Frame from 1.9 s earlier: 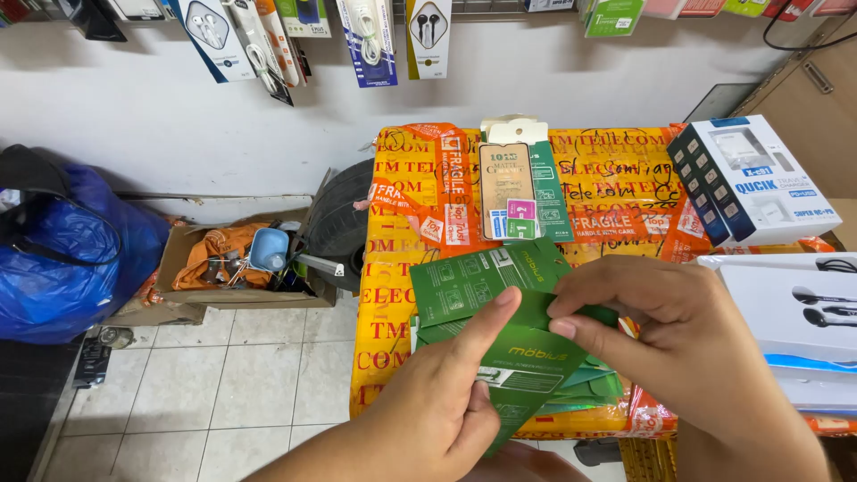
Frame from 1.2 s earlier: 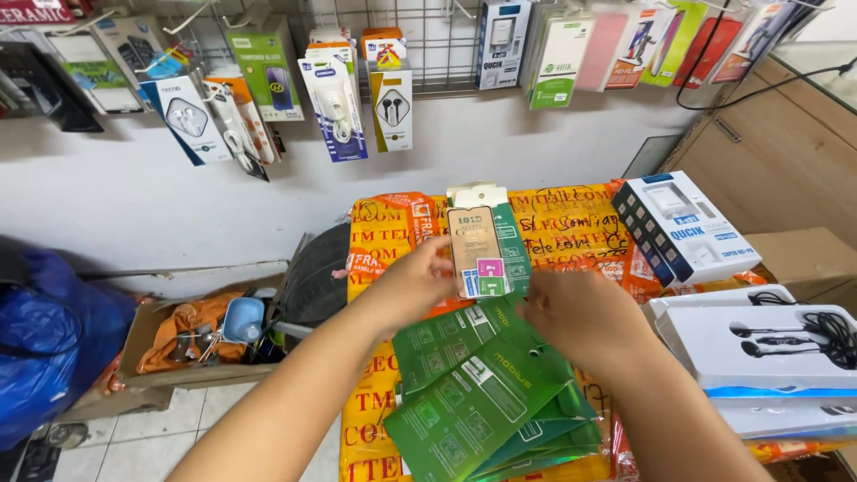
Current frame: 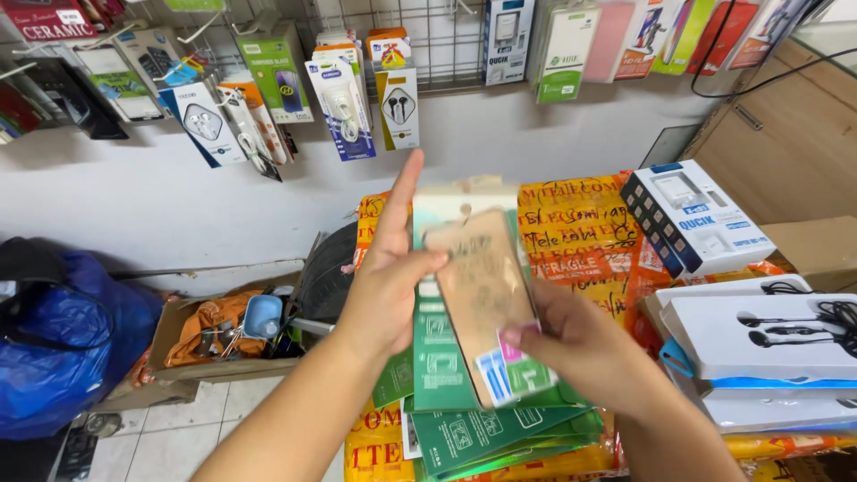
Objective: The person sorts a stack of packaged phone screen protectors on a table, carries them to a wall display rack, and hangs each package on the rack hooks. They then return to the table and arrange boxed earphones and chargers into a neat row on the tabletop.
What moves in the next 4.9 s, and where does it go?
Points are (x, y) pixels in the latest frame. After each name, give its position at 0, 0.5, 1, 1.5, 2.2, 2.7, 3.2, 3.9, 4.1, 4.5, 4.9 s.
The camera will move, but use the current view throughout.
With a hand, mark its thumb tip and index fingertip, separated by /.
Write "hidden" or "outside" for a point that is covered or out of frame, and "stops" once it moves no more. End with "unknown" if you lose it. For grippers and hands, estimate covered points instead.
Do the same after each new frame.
teal mobius matte ceramic sleeve: (442, 315) (442, 403) (483, 448) (501, 474) (508, 475) outside (423, 471) outside outside outside (503, 362)
black-edged 101D screen protector: (487, 311) (619, 321) (604, 234) (569, 284) (534, 281) (521, 330) (439, 391) hidden hidden hidden hidden
left hand: (446, 262)/(423, 157) (411, 353)/(382, 282) (462, 412)/(452, 303) (482, 428)/(485, 323) (482, 418)/(570, 395) (484, 430)/(569, 390) (420, 428)/(511, 394) (443, 467)/(540, 442) outside/(561, 442) outside/(560, 397) (487, 431)/(503, 325)
right hand: (505, 334)/(486, 310) (668, 365)/(626, 344) (563, 312)/(570, 273) (559, 346)/(558, 315) (551, 335)/(544, 321) (565, 297)/(585, 200) (471, 378)/(465, 353) (513, 455)/(508, 419) (523, 462)/(521, 433) (611, 442)/(581, 416) (587, 364)/(554, 338)

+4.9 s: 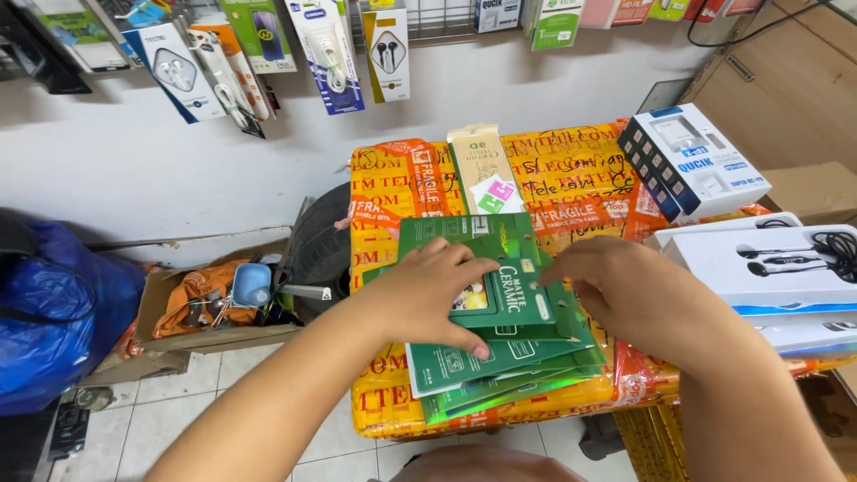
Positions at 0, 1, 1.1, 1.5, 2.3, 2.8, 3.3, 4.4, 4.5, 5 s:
teal mobius matte ceramic sleeve: (495, 292) (418, 307) stops
tan 9D screen protector: (483, 174) (482, 151) (485, 109) (436, 214) (591, 204) (558, 242) (506, 308) (474, 323) (473, 322) hidden
green Matte Ceramic sleeve: hidden (461, 176) (458, 111) (482, 189) (487, 401) (501, 403) (495, 401) (465, 361) (464, 360) (485, 355)
left hand: (480, 365)/(493, 267) (455, 115)/(476, 136) (455, 96)/(467, 113) (409, 233)/(404, 176) (459, 391)/(467, 290) (469, 397)/(471, 289) (472, 394)/(463, 288) (482, 395)/(436, 266) (484, 394)/(436, 264) (481, 398)/(466, 278)
right hand: (575, 295)/(543, 274) (491, 191)/(514, 178) (496, 147)/(522, 131) (465, 286)/(496, 268) (625, 240)/(625, 222) (581, 278)/(578, 254) (581, 302)/(577, 282) (534, 348)/(512, 317) (563, 329)/(534, 301) (512, 351)/(526, 312)

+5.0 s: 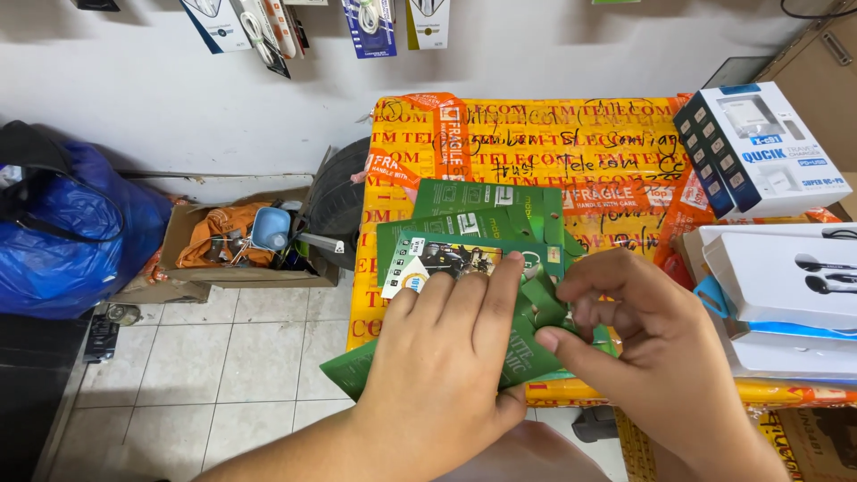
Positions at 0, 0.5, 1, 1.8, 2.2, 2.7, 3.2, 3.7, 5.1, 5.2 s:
teal mobius matte ceramic sleeve: (455, 261) (455, 261) (455, 261) (487, 261) hidden hidden hidden hidden hidden hidden
green Matte Ceramic sleeve: (516, 341) (521, 338) (478, 215) (505, 215) (502, 251) (505, 255) (517, 269) (469, 274) (495, 327) (504, 329)
stack of green screen protector packages: (482, 248) (482, 248) (482, 248) (495, 286) (499, 276) (525, 280) (529, 287) (490, 284) (524, 321) (531, 318)
left hand: (505, 387)/(509, 253) (518, 399)/(516, 248) (476, 262)/(495, 165) (507, 252)/(511, 182) (548, 247)/(516, 204) (469, 376)/(548, 237) (495, 359)/(544, 221) (495, 281)/(511, 195) (527, 279)/(494, 223) (529, 285)/(513, 224)
right hand: (546, 339)/(569, 299) (531, 377)/(583, 339) (578, 399)/(584, 338) (523, 396)/(516, 305) (533, 343)/(529, 284) (528, 346)/(602, 236) (589, 286)/(670, 228) (587, 338)/(658, 301) (586, 366)/(613, 303) (569, 363)/(609, 297)

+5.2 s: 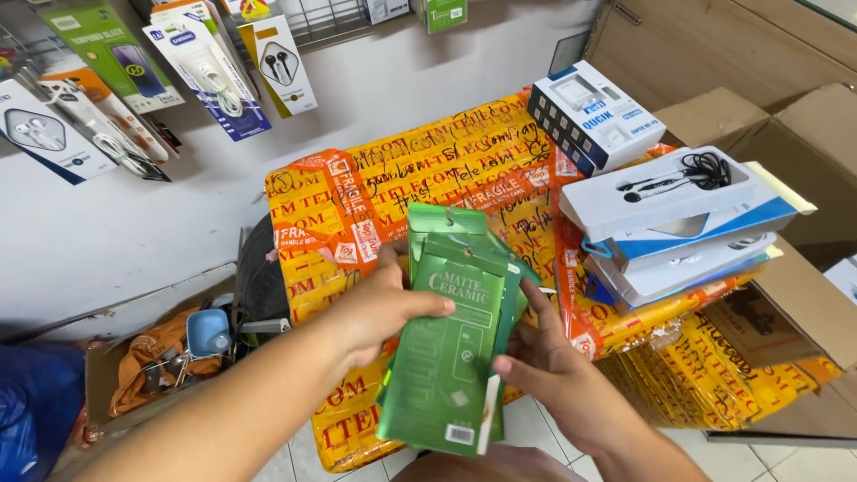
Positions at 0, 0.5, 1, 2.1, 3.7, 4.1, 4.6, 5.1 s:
green Matte Ceramic sleeve: (445, 348) (427, 304) (415, 309) hidden hidden (414, 316) (430, 315) (422, 314)
stack of green screen protector packages: (453, 332) (428, 259) (427, 262) (440, 291) (425, 271) (424, 285) stops
left hand: (449, 302)/(423, 254) (443, 322)/(379, 211) (327, 254)/(380, 222) (370, 383)/(416, 248) (421, 285)/(408, 234) (346, 346)/(389, 222) (430, 376)/(390, 227) (445, 344)/(344, 241)
right hand: (502, 356)/(520, 285) (452, 330)/(438, 268) (499, 263)/(495, 217) (517, 284)/(491, 213) (472, 429)/(446, 416) (458, 289)/(508, 203) (441, 304)/(493, 204) (426, 306)/(452, 234)

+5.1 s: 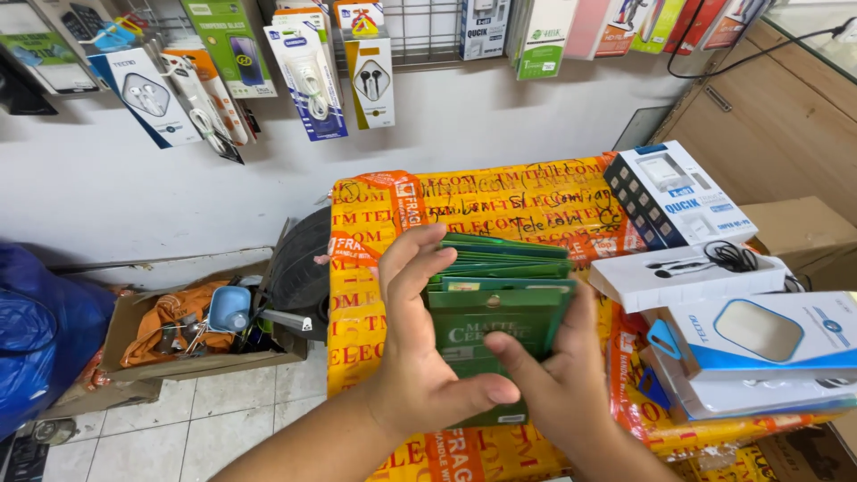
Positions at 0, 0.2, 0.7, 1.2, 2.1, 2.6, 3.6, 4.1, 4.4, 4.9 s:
green Matte Ceramic sleeve: (489, 351) (506, 309) hidden hidden hidden hidden hidden hidden hidden hidden
stack of green screen protector packages: (498, 321) (529, 276) (276, 170) (214, 96) outside outside outside outside outside outside
green-yellow ceramic protector package: hidden hidden hidden (204, 79) outside outside outside hidden hidden hidden
left hand: (518, 393)/(437, 259) (527, 386)/(401, 237) (318, 232)/(326, 151) (152, 90)/(274, 75) outside outside outside outside outside outside
right hand: (486, 341)/(529, 273) (505, 302)/(573, 250) (333, 150)/(334, 131) (245, 132)/(306, 28) outside outside outside outside outside outside

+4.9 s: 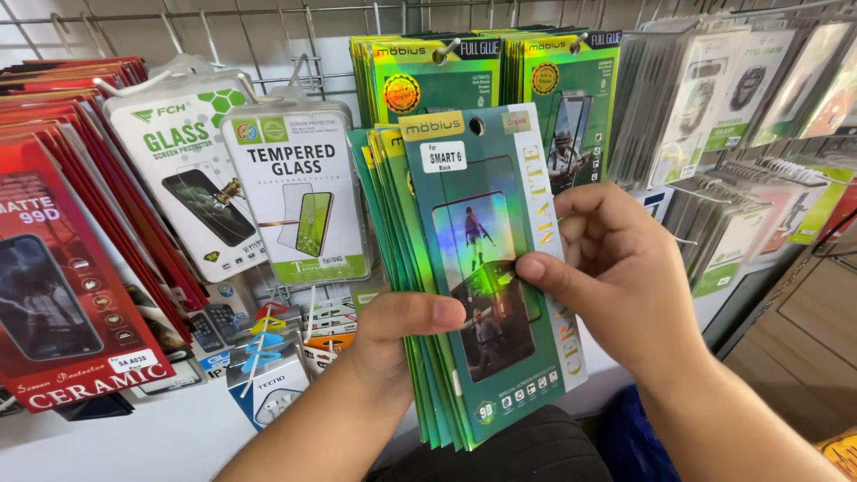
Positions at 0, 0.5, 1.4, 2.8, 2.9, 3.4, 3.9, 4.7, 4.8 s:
green Matte Ceramic sleeve: hidden hidden hidden hidden hidden (476, 310) (472, 322) (497, 311) (497, 306)
stack of green screen protector packages: (449, 281) (448, 283) (463, 281) (471, 297) (452, 304) (461, 311) (457, 322) (477, 311) (479, 310)
teal Smart 6 protector package: (493, 274) (593, 141) (571, 122) hidden hidden hidden hidden hidden hidden
green-yellow Realme protector package: hidden (457, 276) (497, 275) (556, 112) (556, 112) hidden hidden hidden hidden
green 9D ceramic protector package: hidden hidden hidden (495, 288) (503, 283) (569, 155) (572, 143) (569, 135) (569, 135)
left hand: (447, 309)/(509, 262) (440, 308)/(500, 205) (455, 325)/(506, 257) (462, 330)/(513, 255) (470, 331)/(513, 260) (457, 331)/(517, 255) (444, 353)/(505, 260) (473, 335)/(523, 279) (485, 332)/(521, 282)
right hand: (528, 259)/(548, 215) (619, 138)/(639, 110) (510, 267)/(533, 206) (505, 268)/(534, 197) (514, 255)/(542, 195) (587, 119)/(599, 77) (582, 131)/(618, 85) (502, 276)/(564, 167) (505, 278)/(570, 191)

